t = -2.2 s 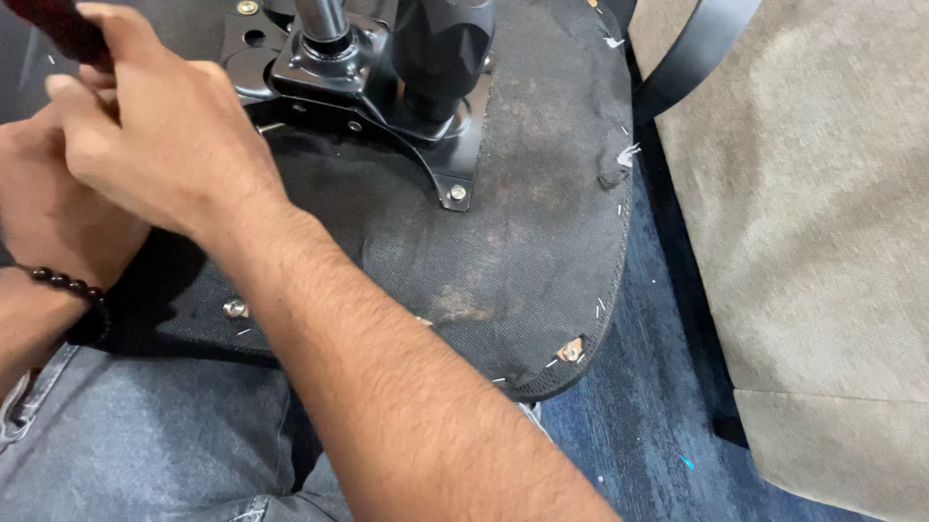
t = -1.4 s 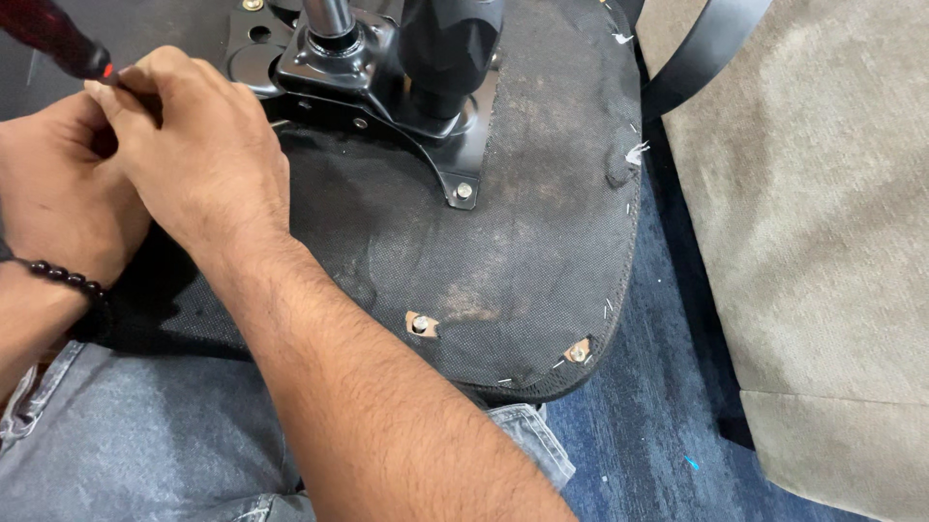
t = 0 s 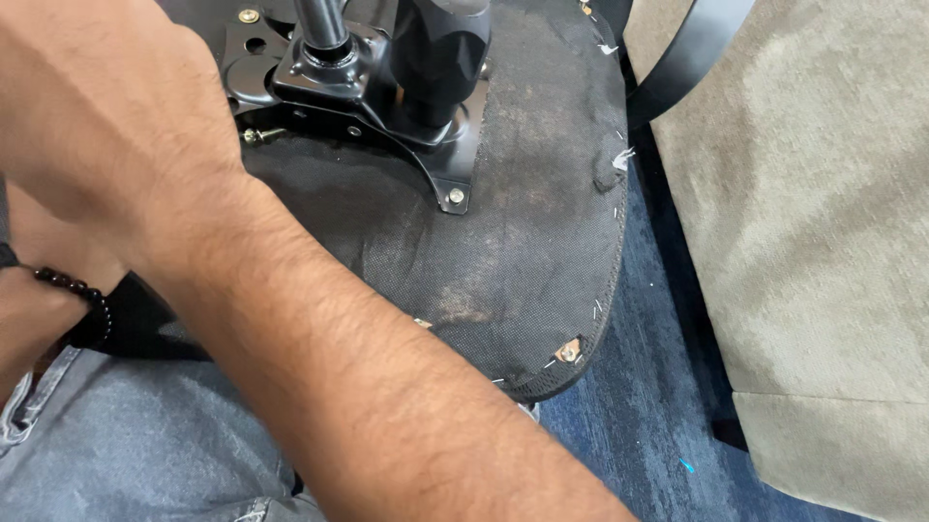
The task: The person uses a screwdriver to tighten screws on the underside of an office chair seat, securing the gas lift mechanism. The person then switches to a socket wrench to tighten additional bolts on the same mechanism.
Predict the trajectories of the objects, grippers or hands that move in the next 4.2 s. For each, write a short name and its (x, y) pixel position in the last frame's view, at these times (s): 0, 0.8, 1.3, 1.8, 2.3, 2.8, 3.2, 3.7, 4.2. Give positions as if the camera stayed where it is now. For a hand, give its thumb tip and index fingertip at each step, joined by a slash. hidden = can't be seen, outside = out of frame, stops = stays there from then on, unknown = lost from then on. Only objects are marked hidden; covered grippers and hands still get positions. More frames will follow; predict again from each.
right hand: (30, 99)/(46, 104) (10, 57)/(30, 83) (37, 69)/(43, 87) (35, 67)/(46, 84) (34, 72)/(47, 85) (24, 83)/(33, 93) (12, 79)/(25, 85) (21, 92)/(37, 97) (14, 97)/(29, 99)

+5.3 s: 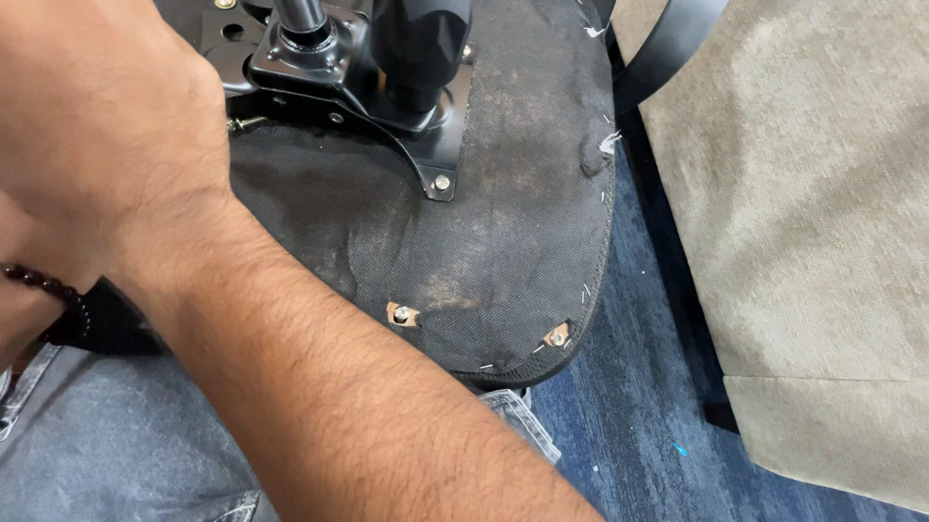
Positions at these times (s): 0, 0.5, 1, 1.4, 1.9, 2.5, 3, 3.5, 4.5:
right hand: (19, 86)/(27, 72) (7, 60)/(24, 61) outside outside/(58, 13) (32, 7)/(64, 35) (19, 52)/(32, 58) (29, 48)/(40, 63) (39, 38)/(49, 67) (51, 25)/(64, 62)

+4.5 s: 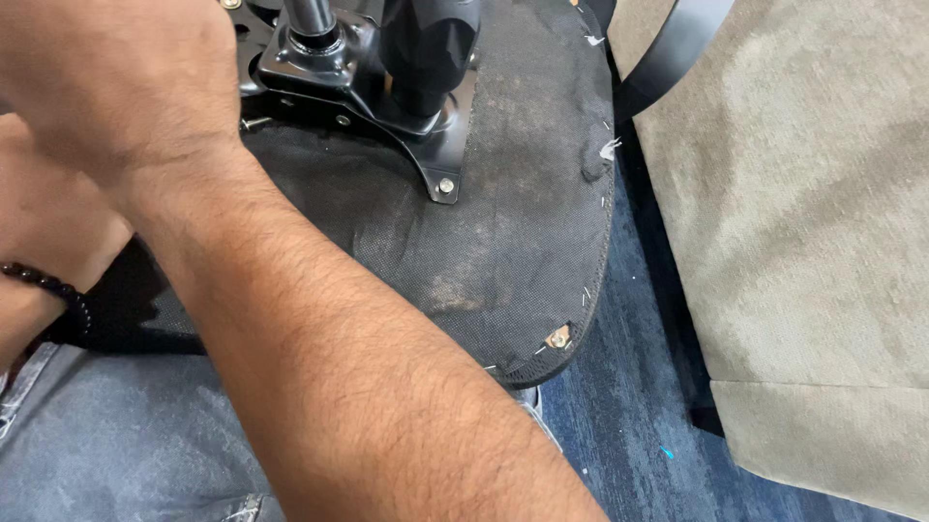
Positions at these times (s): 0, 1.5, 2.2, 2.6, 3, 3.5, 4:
red and black screwdriver: hidden (361, 269) (353, 257) (352, 255) (355, 252) (353, 254) (334, 248)
left hand: (166, 161)/(152, 134) (359, 209)/(335, 145) (347, 206)/(345, 129) (349, 209)/(345, 130) (352, 208)/(350, 129) (343, 204)/(345, 138) (338, 165)/(352, 199)
right hand: (62, 24)/(73, 61) (341, 324)/(403, 305) (322, 303)/(375, 294) (328, 305)/(370, 304) (339, 296)/(371, 299) (331, 297)/(369, 302) (375, 237)/(293, 272)

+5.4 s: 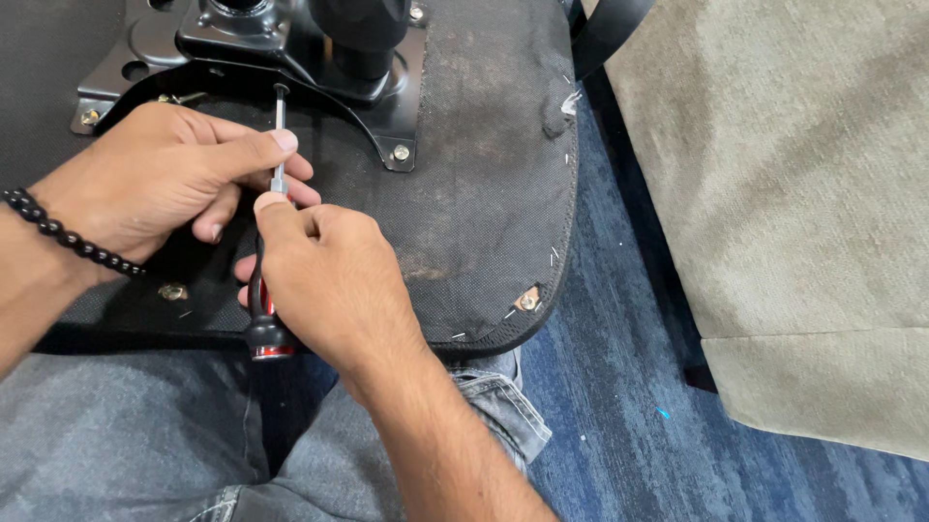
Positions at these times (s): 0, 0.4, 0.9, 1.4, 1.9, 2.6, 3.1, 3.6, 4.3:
red and black screwdriver: (273, 229) (264, 233) (263, 234) (291, 223) (287, 225) (254, 232) (265, 231) (255, 224) (250, 228)
left hand: (281, 143)/(294, 179) (290, 132)/(298, 175) (282, 130)/(296, 172) (286, 141)/(293, 170) (231, 156)/(284, 173) (262, 379)/(239, 159) (279, 374)/(216, 146) (282, 370)/(186, 147) (280, 377)/(213, 179)
right hand: (260, 196)/(251, 273) (253, 202)/(237, 254) (253, 199)/(236, 253) (260, 193)/(257, 252) (250, 187)/(290, 236) (269, 180)/(231, 272) (230, 209)/(247, 277) (222, 202)/(247, 259) (256, 186)/(203, 202)

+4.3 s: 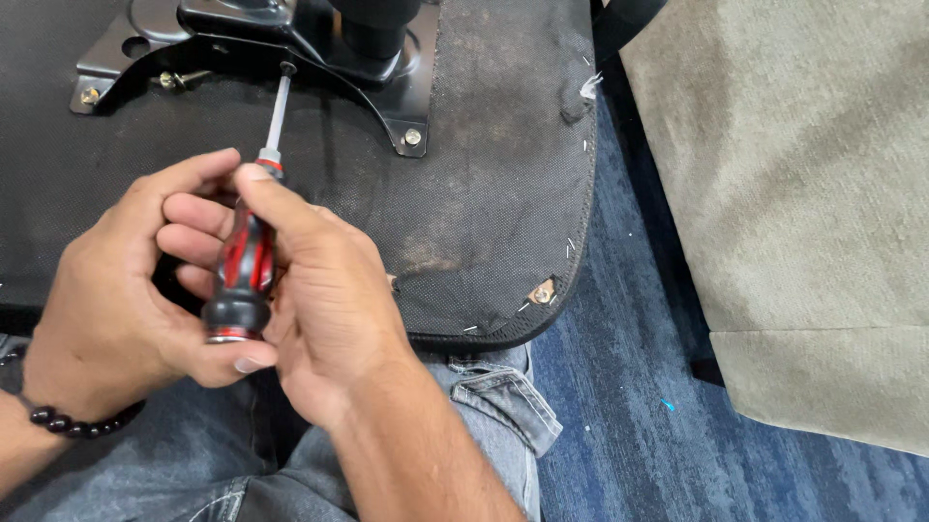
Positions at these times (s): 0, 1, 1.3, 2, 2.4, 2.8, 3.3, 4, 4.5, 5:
red and black screwdriver: (257, 212) (270, 214) (278, 220) (270, 217) (261, 213) (273, 215) (272, 217) (272, 217) (279, 212) (276, 209)
left hand: (287, 367)/(219, 159) (299, 366)/(248, 205) (311, 370)/(255, 210) (304, 360)/(260, 196) (290, 355)/(253, 199) (292, 363)/(264, 196) (296, 361)/(260, 195) (294, 356)/(261, 198) (284, 353)/(262, 198) (284, 351)/(259, 205)
right hand: (263, 167)/(208, 183) (249, 171)/(264, 246) (261, 164)/(282, 237) (278, 151)/(265, 236) (247, 155)/(263, 247) (290, 161)/(246, 228) (274, 158)/(256, 216) (264, 162)/(246, 236) (239, 175)/(283, 231) (231, 167)/(280, 235)

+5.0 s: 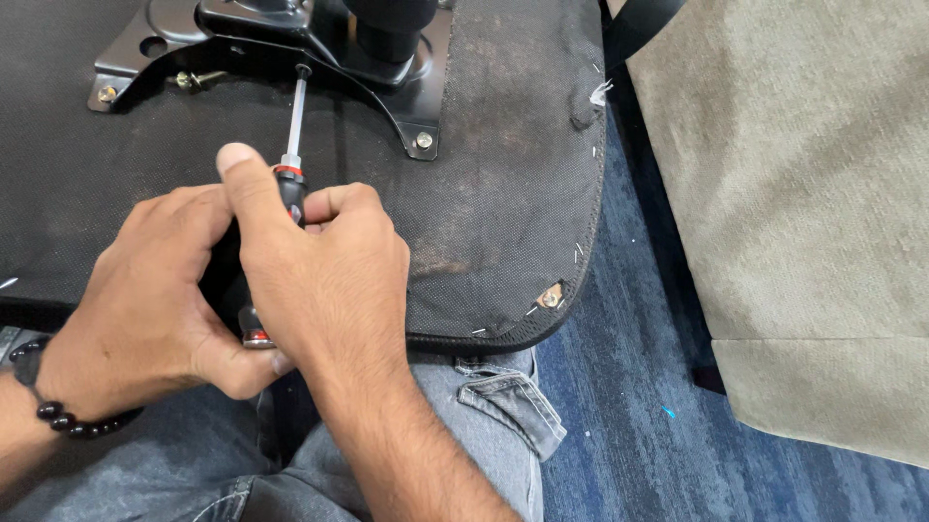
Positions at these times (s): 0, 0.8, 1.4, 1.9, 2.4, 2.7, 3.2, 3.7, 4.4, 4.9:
left hand: (290, 349)/(268, 203) (284, 352)/(265, 176) (299, 355)/(266, 173) (318, 379)/(277, 172) (317, 380)/(262, 167) (317, 373)/(269, 168) (298, 363)/(269, 172) (312, 375)/(275, 187) (318, 375)/(273, 175) (310, 382)/(270, 165)
right hand: (245, 165)/(290, 233) (286, 154)/(267, 234) (305, 162)/(252, 237) (292, 167)/(246, 234) (280, 159)/(256, 235) (270, 162)/(257, 233) (272, 168)/(245, 229) (260, 158)/(253, 242) (267, 159)/(262, 241) (313, 163)/(246, 227)

